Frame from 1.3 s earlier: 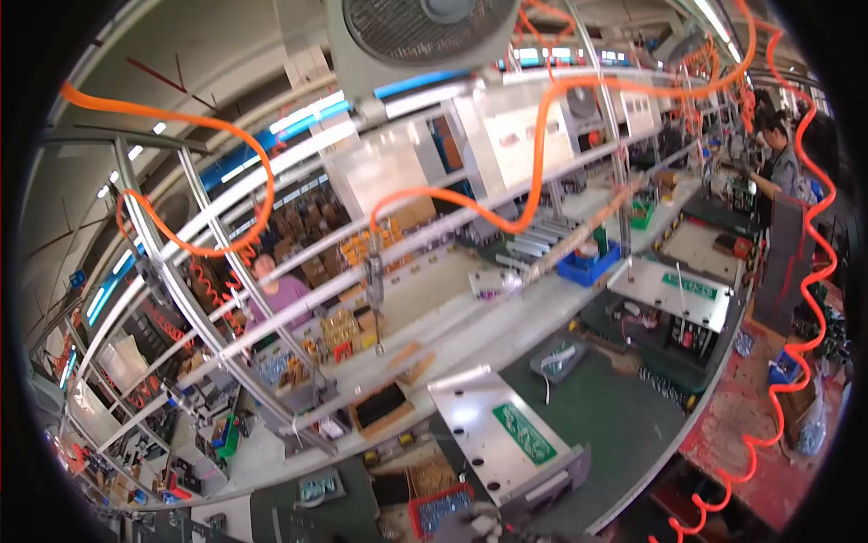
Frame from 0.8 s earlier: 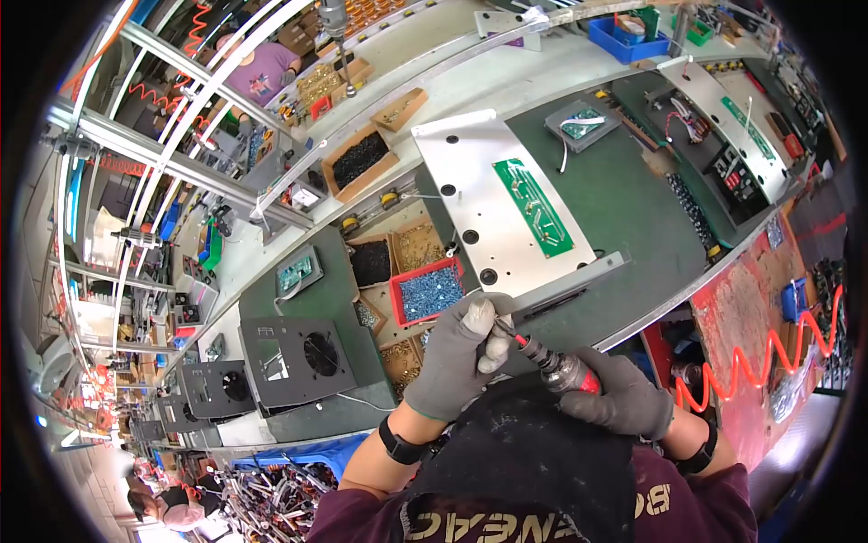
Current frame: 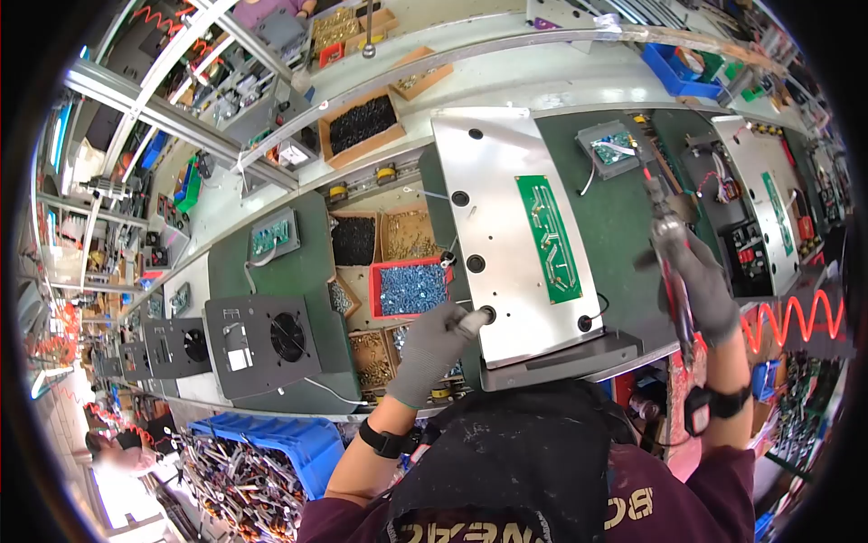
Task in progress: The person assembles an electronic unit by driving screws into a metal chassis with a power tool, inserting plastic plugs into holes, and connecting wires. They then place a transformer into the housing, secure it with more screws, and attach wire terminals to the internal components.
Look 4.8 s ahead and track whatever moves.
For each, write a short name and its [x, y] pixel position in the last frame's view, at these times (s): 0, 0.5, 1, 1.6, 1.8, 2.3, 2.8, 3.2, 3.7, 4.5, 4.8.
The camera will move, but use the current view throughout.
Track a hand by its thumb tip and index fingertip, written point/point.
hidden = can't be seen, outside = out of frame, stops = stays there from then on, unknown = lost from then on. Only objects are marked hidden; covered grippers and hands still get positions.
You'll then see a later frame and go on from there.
metal chassis with green circuit board: [518, 244] [521, 250] [514, 256] [525, 259] [532, 259] [543, 256] [531, 234] [529, 240] [542, 253] [541, 269] [543, 263]
red pneumatic screwdriver: [671, 258] [610, 244] [641, 269] [543, 449] [526, 437] [673, 366] [616, 241] [615, 237] [668, 286] [519, 431] [522, 429]
brass screw: [635, 145] [586, 165] [572, 268] [538, 392] [522, 379] [708, 274] hidden hidden hidden [513, 368] [513, 369]
left hand: [481, 312]/[468, 321] [485, 328]/[461, 331] [479, 340]/[455, 343] [480, 323]/[479, 328] [487, 327]/[489, 330] [496, 327]/[493, 337] [504, 328]/[494, 338] [506, 337]/[494, 342] [509, 337]/[497, 340] [500, 338]/[494, 345] [495, 346]/[500, 341]
right hand: [667, 258]/[649, 248] [607, 208]/[592, 206] [658, 238]/[630, 249] [521, 479]/[541, 445] [506, 465]/[525, 434] [682, 347]/[669, 337] [610, 210]/[605, 225] [604, 210]/[602, 220] [676, 268]/[650, 272] [498, 455]/[517, 423] [500, 451]/[522, 427]

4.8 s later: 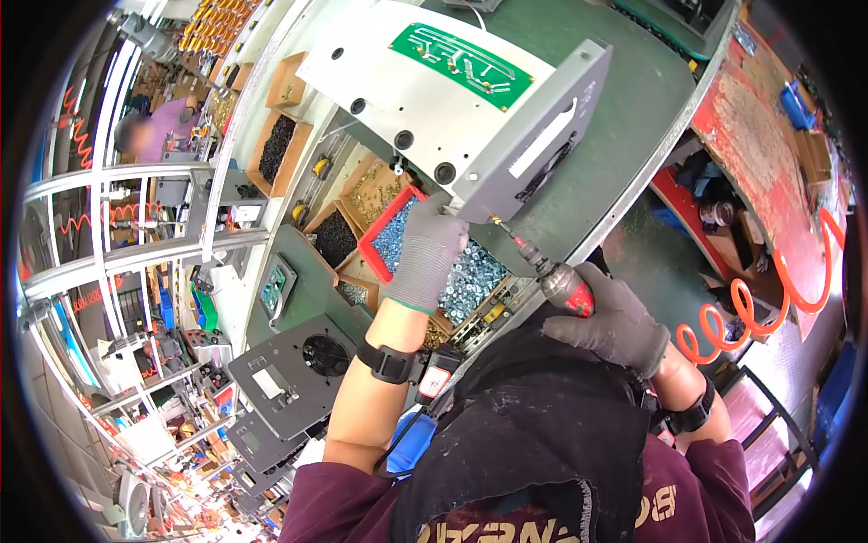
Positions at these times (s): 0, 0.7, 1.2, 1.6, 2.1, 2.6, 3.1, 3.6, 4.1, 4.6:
red pneumatic screwdriver: [563, 285] [584, 303] [620, 306] [626, 285] [664, 204] [665, 190] [663, 183] [661, 166] [679, 148] [656, 78]
brass screw: hidden hidden hidden [575, 219] [609, 119] [601, 110] [599, 104] [590, 100] hidden hidden
left hand: [469, 214]/[474, 208] [488, 250]/[505, 250] [555, 215]/[568, 224] [569, 197]/[582, 222] [582, 268]/[572, 255] [555, 120]/[570, 59] [567, 146]/[578, 85] [581, 142]/[584, 85] [469, 57]/[460, 12] [401, 243]/[395, 236]
right hand: [550, 327]/[566, 285] [574, 357]/[591, 291] [606, 352]/[624, 301] [620, 330]/[629, 284] [660, 243]/[655, 209] [668, 223]/[657, 192] [666, 215]/[656, 184] [663, 197]/[663, 164] [692, 172]/[683, 136] [655, 88]/[646, 69]

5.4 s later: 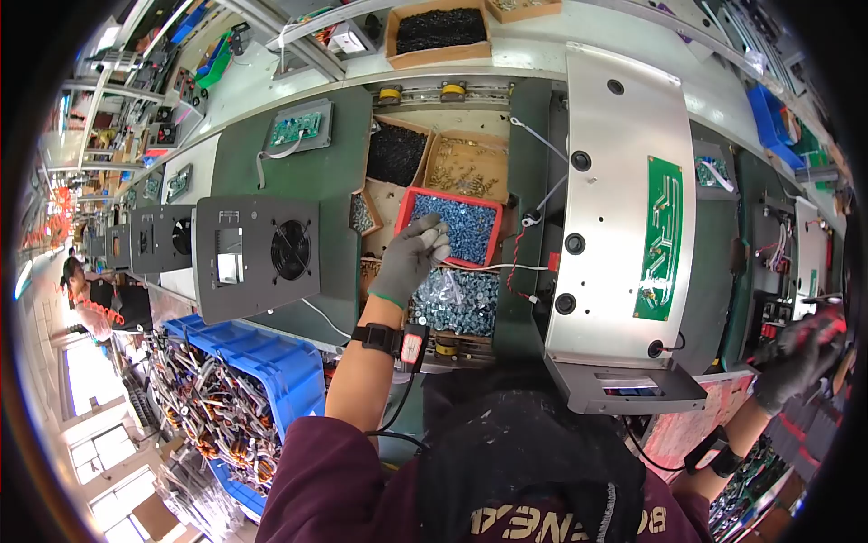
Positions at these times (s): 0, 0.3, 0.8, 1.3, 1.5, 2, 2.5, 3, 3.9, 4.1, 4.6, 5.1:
metal chassis with green circuit board: [621, 228] [621, 228] [621, 228] [621, 228] [621, 228] [621, 228] [620, 223] [620, 222] [618, 216] [620, 215] [711, 158] [711, 158]
red pneumatic screwdriver: [803, 337] [808, 244] [785, 226] [796, 238] [801, 239] [748, 203] [708, 211] [703, 203] [695, 208] [696, 218] [788, 220] [822, 267]
small bluish screw: hidden hidden hidden hidden [626, 210] [619, 214] [602, 220] [602, 220] [600, 221] [600, 221] hidden hidden
left hand: [431, 232]/[437, 218] [496, 207]/[517, 202] [611, 172]/[623, 220] [617, 166]/[626, 208] [614, 166]/[627, 206] [553, 217]/[547, 243] [575, 249]/[552, 274] [575, 250]/[548, 276] [575, 249]/[545, 276] [570, 252]/[549, 276] [573, 195]/[588, 214] [600, 185]/[615, 218]

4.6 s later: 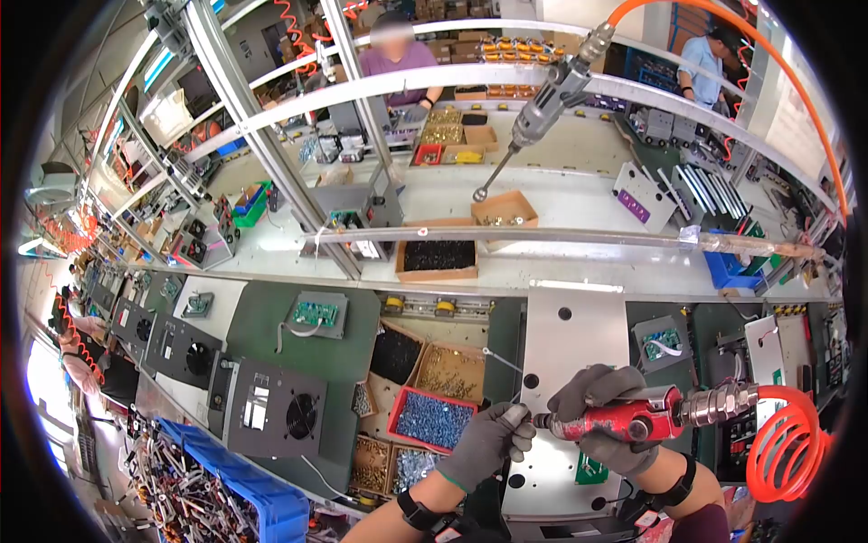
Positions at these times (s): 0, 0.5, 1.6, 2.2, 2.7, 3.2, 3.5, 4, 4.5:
metal chassis with green circuit board: [572, 394] [572, 394] [572, 394] [562, 427] [562, 422] [564, 418] [568, 416] [569, 420] [583, 431]
red pneumatic screwdriver: [624, 418] [648, 437] [676, 509] [587, 480] [567, 491] [561, 521] [565, 515] [604, 519] [727, 521]
small bluish screw: hidden hidden hidden [538, 473] [538, 480] [540, 482] [540, 481] [577, 505] [577, 505]
left hand: [517, 409]/[529, 419] [530, 405]/[543, 422] [540, 410]/[549, 429] [500, 480]/[501, 477] [508, 484]/[507, 483] [510, 485]/[507, 481] [511, 484]/[507, 481] [521, 484]/[511, 478] [566, 510]/[548, 501]
right hand: [575, 444]/[595, 402] [596, 462]/[621, 417] [611, 524]/[629, 505] [558, 499]/[564, 468] [541, 508]/[540, 483] [529, 534]/[532, 514] [528, 525]/[533, 512] [578, 540]/[583, 505] [733, 534]/[761, 488]

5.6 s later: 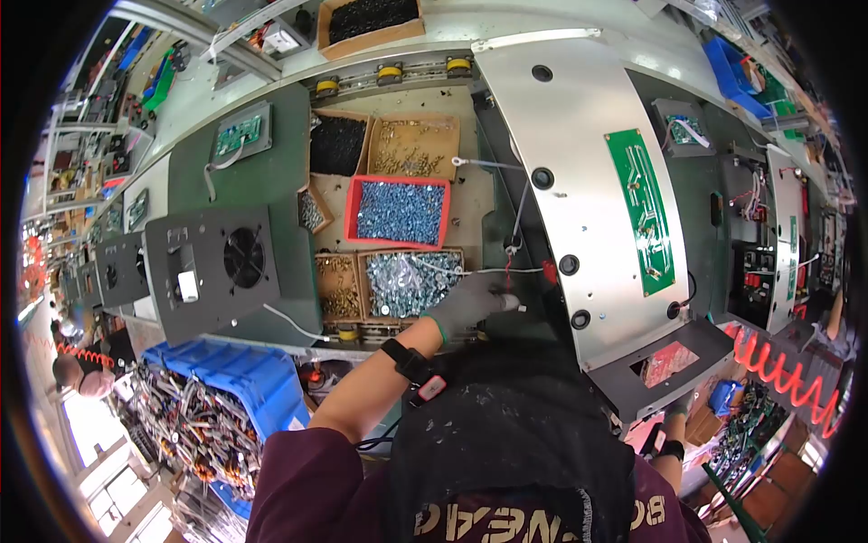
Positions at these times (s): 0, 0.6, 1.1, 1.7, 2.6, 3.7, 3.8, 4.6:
metal chassis with green circuit board: [604, 217] [604, 217] [604, 217] [604, 217] [604, 217] [607, 188] [602, 188] [577, 162]
red and black twisted wire: [507, 276] [507, 276] [516, 278] [544, 293] [491, 290] hidden hidden hidden
white cable: [502, 270] [502, 270] [534, 307] [535, 302] [526, 286] hidden hidden hidden
left hand: [513, 301]/[506, 288] [453, 254]/[456, 265] [523, 276]/[526, 269] [559, 265]/[562, 260] [486, 286]/[495, 261] [532, 8]/[536, 10] outside [532, 94]/[545, 75]
right hand: [678, 377]/[686, 378] [671, 371]/[684, 372] [715, 368]/[721, 357] [683, 297]/[681, 264] [573, 270]/[566, 262] [613, 109]/[634, 99] [614, 111]/[634, 101] [583, 79]/[603, 43]

